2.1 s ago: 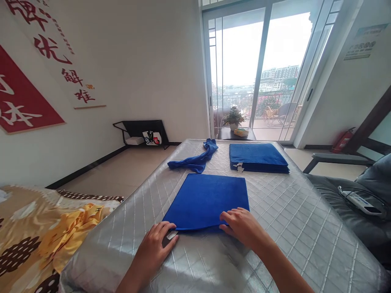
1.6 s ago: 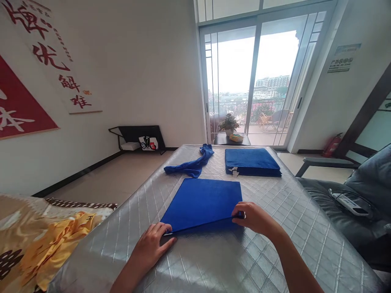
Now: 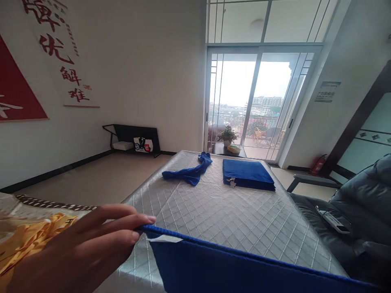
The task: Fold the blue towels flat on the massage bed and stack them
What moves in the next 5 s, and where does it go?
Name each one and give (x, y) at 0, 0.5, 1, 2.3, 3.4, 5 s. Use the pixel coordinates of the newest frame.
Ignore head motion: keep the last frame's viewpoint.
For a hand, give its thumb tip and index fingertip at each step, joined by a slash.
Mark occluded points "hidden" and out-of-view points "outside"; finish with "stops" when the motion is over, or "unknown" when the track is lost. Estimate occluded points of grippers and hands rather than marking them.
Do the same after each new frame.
blue towel: (244, 273) (252, 216) (248, 153) (247, 170) stops
blue towel: (191, 172) (191, 172) (191, 172) (191, 172) (198, 175) (225, 262)
left hand: (128, 242)/(138, 231) (212, 164)/(215, 167) (226, 158)/(229, 157) (235, 181)/(236, 174) (206, 168)/(203, 171) (122, 220)/(135, 212)

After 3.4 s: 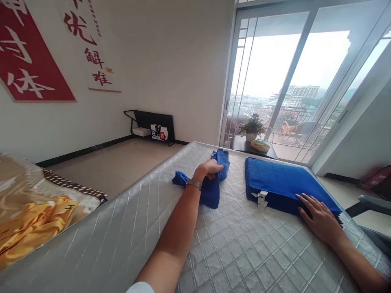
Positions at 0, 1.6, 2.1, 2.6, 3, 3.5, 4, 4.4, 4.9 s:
blue towel: (210, 181) hidden hidden outside outside outside stops
left hand: (222, 170)/(218, 174) outside outside/(2, 264) (166, 200)/(171, 200) (180, 189)/(183, 189) (163, 213)/(169, 206) (125, 274)/(138, 239) (102, 281)/(121, 243) (121, 278)/(139, 239)

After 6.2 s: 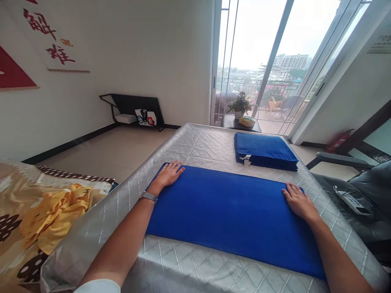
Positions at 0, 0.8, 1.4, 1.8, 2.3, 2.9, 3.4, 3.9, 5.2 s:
left hand: (184, 171)/(183, 163) (177, 167)/(176, 162) (192, 172)/(194, 169) (204, 181)/(205, 174) (232, 184)/(233, 176) (188, 173)/(187, 165) (178, 169)/(176, 163) (183, 168)/(182, 162) (182, 168)/(180, 162)
right hand: (285, 191)/(287, 184) (290, 193)/(290, 185) (291, 193)/(290, 186) (262, 193)/(258, 185) (228, 186)/(226, 175) (276, 190)/(277, 182) (290, 191)/(294, 185) (284, 188)/(283, 179) (291, 193)/(293, 186)

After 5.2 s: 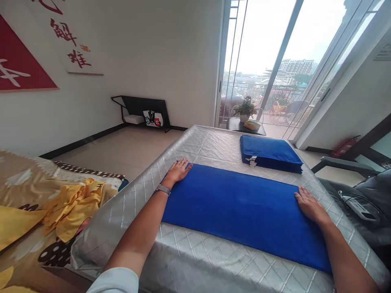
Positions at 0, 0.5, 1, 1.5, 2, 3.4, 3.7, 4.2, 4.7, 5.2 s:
left hand: (191, 166)/(189, 160) (190, 165)/(187, 160) (191, 166)/(189, 161) (189, 167)/(187, 161) (234, 176)/(233, 170) (186, 165)/(181, 159) (186, 165)/(181, 159) unknown
right hand: (296, 192)/(297, 187) (296, 193)/(298, 187) (297, 194)/(299, 188) (297, 194)/(298, 188) (250, 182)/(248, 174) (295, 191)/(299, 186) (295, 191)/(300, 187) (261, 188)/(261, 179) (244, 183)/(249, 175) (287, 190)/(294, 185)

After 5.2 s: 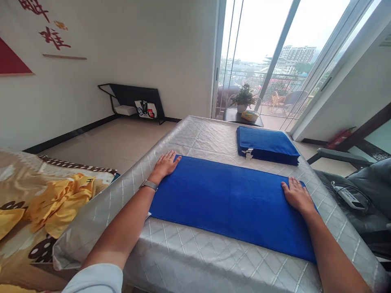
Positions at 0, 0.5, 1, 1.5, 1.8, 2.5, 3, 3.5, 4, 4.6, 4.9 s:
left hand: (180, 158)/(176, 152) (230, 175)/(227, 164) (212, 168)/(207, 159) (180, 160)/(176, 153) stops

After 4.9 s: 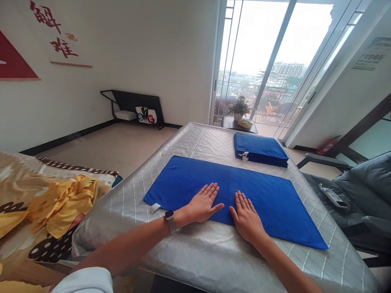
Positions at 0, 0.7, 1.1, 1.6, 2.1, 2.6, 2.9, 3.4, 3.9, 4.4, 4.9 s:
left hand: (222, 206)/(220, 188) (165, 196)/(159, 181) (183, 192)/(177, 178) (225, 203)/(220, 186) (160, 190)/(157, 177) (212, 186)/(207, 173) (232, 194)/(227, 181) (177, 181)/(172, 171) (169, 181)/(164, 171) (206, 180)/(202, 169) (234, 180)/(227, 171)
right hand: (230, 208)/(235, 194) (294, 236)/(296, 222) (281, 219)/(283, 207) (232, 202)/(235, 189) (293, 222)/(297, 210) (250, 195)/(253, 186) (227, 194)/(229, 183) (276, 204)/(281, 195) (290, 211)/(293, 202) (258, 192)/(259, 182) (229, 180)/(231, 173)

